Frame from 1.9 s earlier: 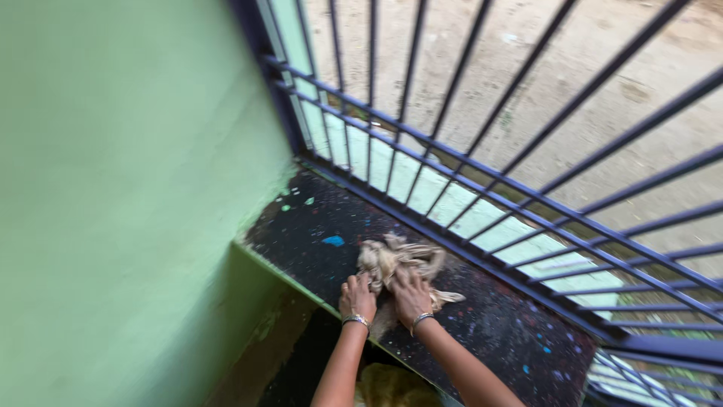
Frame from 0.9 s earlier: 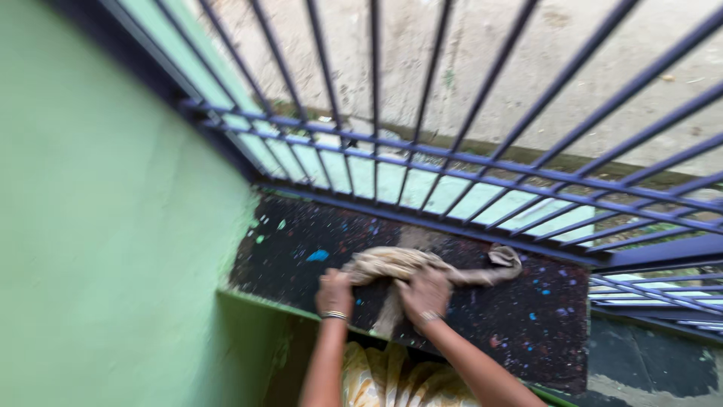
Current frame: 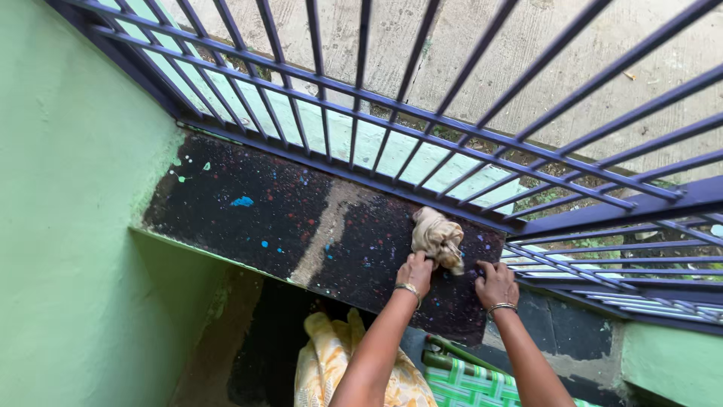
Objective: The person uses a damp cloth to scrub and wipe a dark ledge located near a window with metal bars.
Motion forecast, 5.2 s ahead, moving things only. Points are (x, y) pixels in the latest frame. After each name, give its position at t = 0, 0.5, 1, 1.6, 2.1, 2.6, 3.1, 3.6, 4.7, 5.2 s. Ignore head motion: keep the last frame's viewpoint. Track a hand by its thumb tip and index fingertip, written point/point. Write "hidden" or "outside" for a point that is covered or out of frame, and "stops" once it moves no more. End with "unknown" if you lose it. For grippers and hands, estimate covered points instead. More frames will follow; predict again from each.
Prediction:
beige cleaning cloth: (437, 239) (385, 233) (326, 214) (432, 236) (454, 285) (263, 236) (184, 192) (329, 213) (280, 193) (169, 160)
left hand: (423, 270)/(426, 265) (306, 236)/(312, 229) (298, 248)/(289, 229) (410, 264)/(412, 241) (410, 290)/(410, 283) (210, 239)/(211, 237) (160, 217)/(144, 209) (310, 238)/(299, 226) (217, 221)/(219, 215) (166, 212)/(155, 208)
right hand: (480, 275)/(479, 258) (419, 232)/(421, 224) (358, 223)/(356, 213) (442, 254)/(444, 234) (454, 320)/(456, 291) (257, 273)/(253, 257) (172, 226)/(162, 202) (349, 242)/(338, 215) (267, 213)/(279, 188) (162, 180)/(153, 162)

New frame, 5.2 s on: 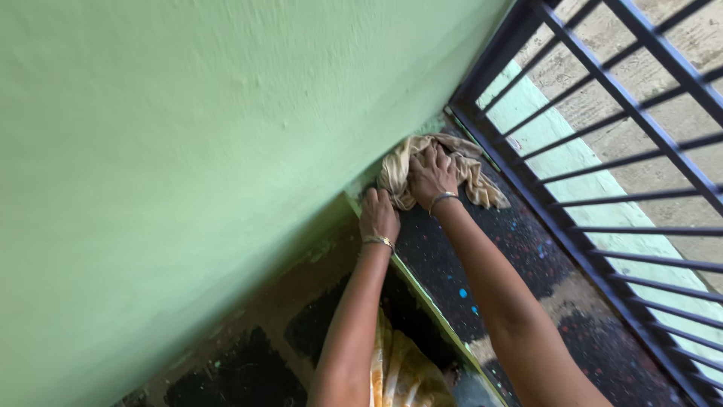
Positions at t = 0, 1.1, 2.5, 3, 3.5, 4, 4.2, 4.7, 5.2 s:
beige cleaning cloth: (429, 166) outside (512, 298) (587, 363) outside (483, 295) (465, 254) (490, 368) outside
left hand: (390, 209)/(385, 199) outside (455, 332)/(469, 280) (462, 343)/(476, 289) (469, 350)/(482, 296) (447, 311)/(448, 247) (444, 304)/(440, 239) (456, 314)/(475, 288) (507, 403)/(530, 338)
right hand: (409, 179)/(411, 154) outside (473, 306)/(483, 282) (585, 394)/(585, 376) outside (469, 331)/(467, 302) (442, 278)/(448, 251) outside/(474, 388) outside

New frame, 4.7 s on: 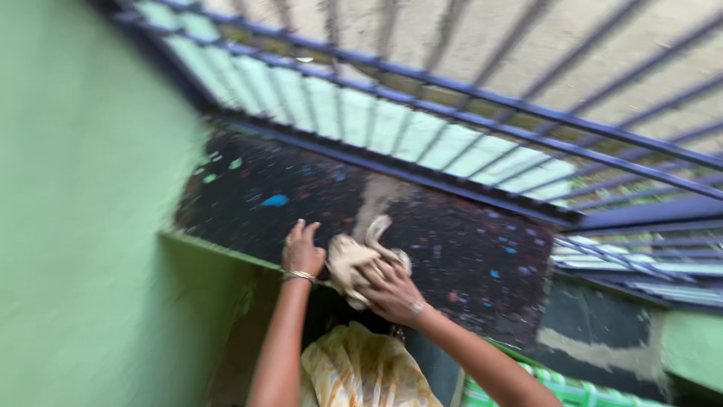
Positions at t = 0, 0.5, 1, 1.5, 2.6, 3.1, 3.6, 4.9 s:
beige cleaning cloth: (360, 262) (531, 278) (485, 230) (437, 218) (210, 134) (294, 215) (353, 197) (325, 185)
left hand: (321, 247)/(317, 218) (392, 274)/(372, 218) (390, 275)/(370, 219) (363, 253)/(346, 215) (279, 227)/(223, 192) (294, 247)/(266, 224) (315, 202)/(312, 204) (304, 216)/(292, 220)
right hand: (368, 304)/(358, 286) (527, 304)/(538, 283) (445, 238)/(470, 218) (432, 250)/(436, 230) (209, 167)/(197, 137) (313, 251)/(294, 232) (382, 173)/(379, 169) (380, 161)/(392, 154)

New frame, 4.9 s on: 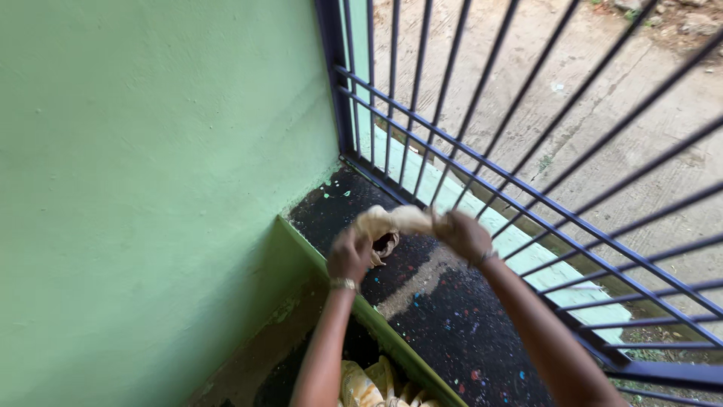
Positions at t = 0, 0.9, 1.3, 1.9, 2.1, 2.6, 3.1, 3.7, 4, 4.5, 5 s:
beige cleaning cloth: (392, 225) (345, 197) (339, 188) (389, 237) (430, 264) (358, 233) (320, 201) (415, 248) (509, 332) (485, 331) (367, 215)
left hand: (370, 234)/(358, 235) (339, 220)/(325, 206) (334, 209)/(321, 197) (384, 268)/(371, 246) (417, 291)/(409, 270) (341, 258)/(325, 238) (310, 226)/(296, 214) (409, 264)/(406, 255) (501, 346)/(503, 341) (442, 326)/(445, 326) (340, 232)/(338, 228)
right hand: (437, 230)/(448, 231) (339, 220)/(337, 197) (333, 208)/(332, 186) (387, 267)/(390, 247) (425, 295)/(431, 272) (345, 261)/(347, 241) (306, 223)/(306, 204) (418, 275)/(426, 254) (507, 362)/(523, 341) (450, 357)/(470, 328) (351, 237)/(356, 221)

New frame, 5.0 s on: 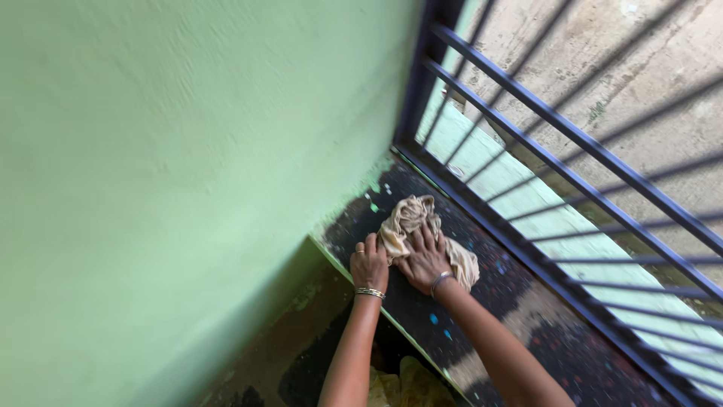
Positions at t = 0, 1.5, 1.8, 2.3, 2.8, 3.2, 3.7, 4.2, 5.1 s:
beige cleaning cloth: (419, 232) outside outside (435, 321) (393, 215) (391, 181) (440, 261) (505, 308) (423, 215)
left hand: (383, 251)/(381, 244) outside outside (395, 315)/(401, 309) (368, 238)/(366, 225) (369, 225)/(360, 207) (423, 301)/(419, 285) (430, 288)/(419, 275) (415, 275)/(399, 255)
right hand: (397, 261)/(403, 236) outside outside (424, 370)/(425, 333) (388, 247)/(391, 217) (384, 203)/(397, 179) (429, 301)/(439, 269) (486, 337)/(507, 301) (417, 258)/(425, 220)

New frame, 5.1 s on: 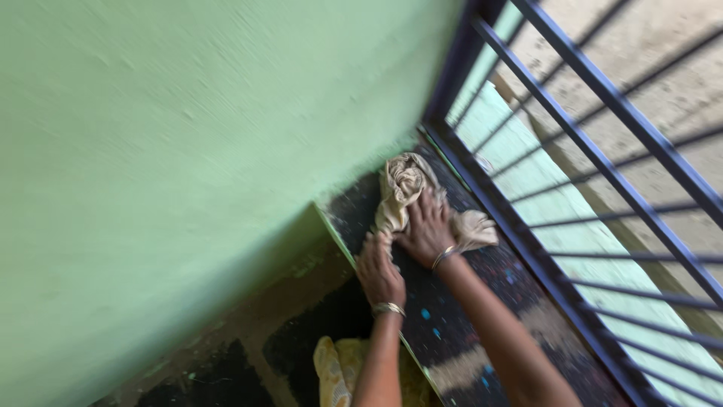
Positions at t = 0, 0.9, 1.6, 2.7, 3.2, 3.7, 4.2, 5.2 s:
beige cleaning cloth: (411, 197) (400, 189) (396, 235) (404, 165) (450, 214) (431, 249) (372, 184) (441, 275)
left hand: (389, 255)/(377, 232) (397, 250)/(380, 225) (393, 250)/(369, 231) (406, 245)/(386, 224) (402, 249)/(384, 228) (407, 248)/(383, 225) (415, 249)/(386, 227) (406, 259)/(394, 241)
right hand: (395, 238)/(412, 202) (385, 209)/(396, 176) (409, 276)/(407, 255) (392, 165)/(415, 136) (462, 252)/(481, 230) (417, 302)/(422, 278) (367, 207)/(371, 173) (466, 291)/(471, 271)

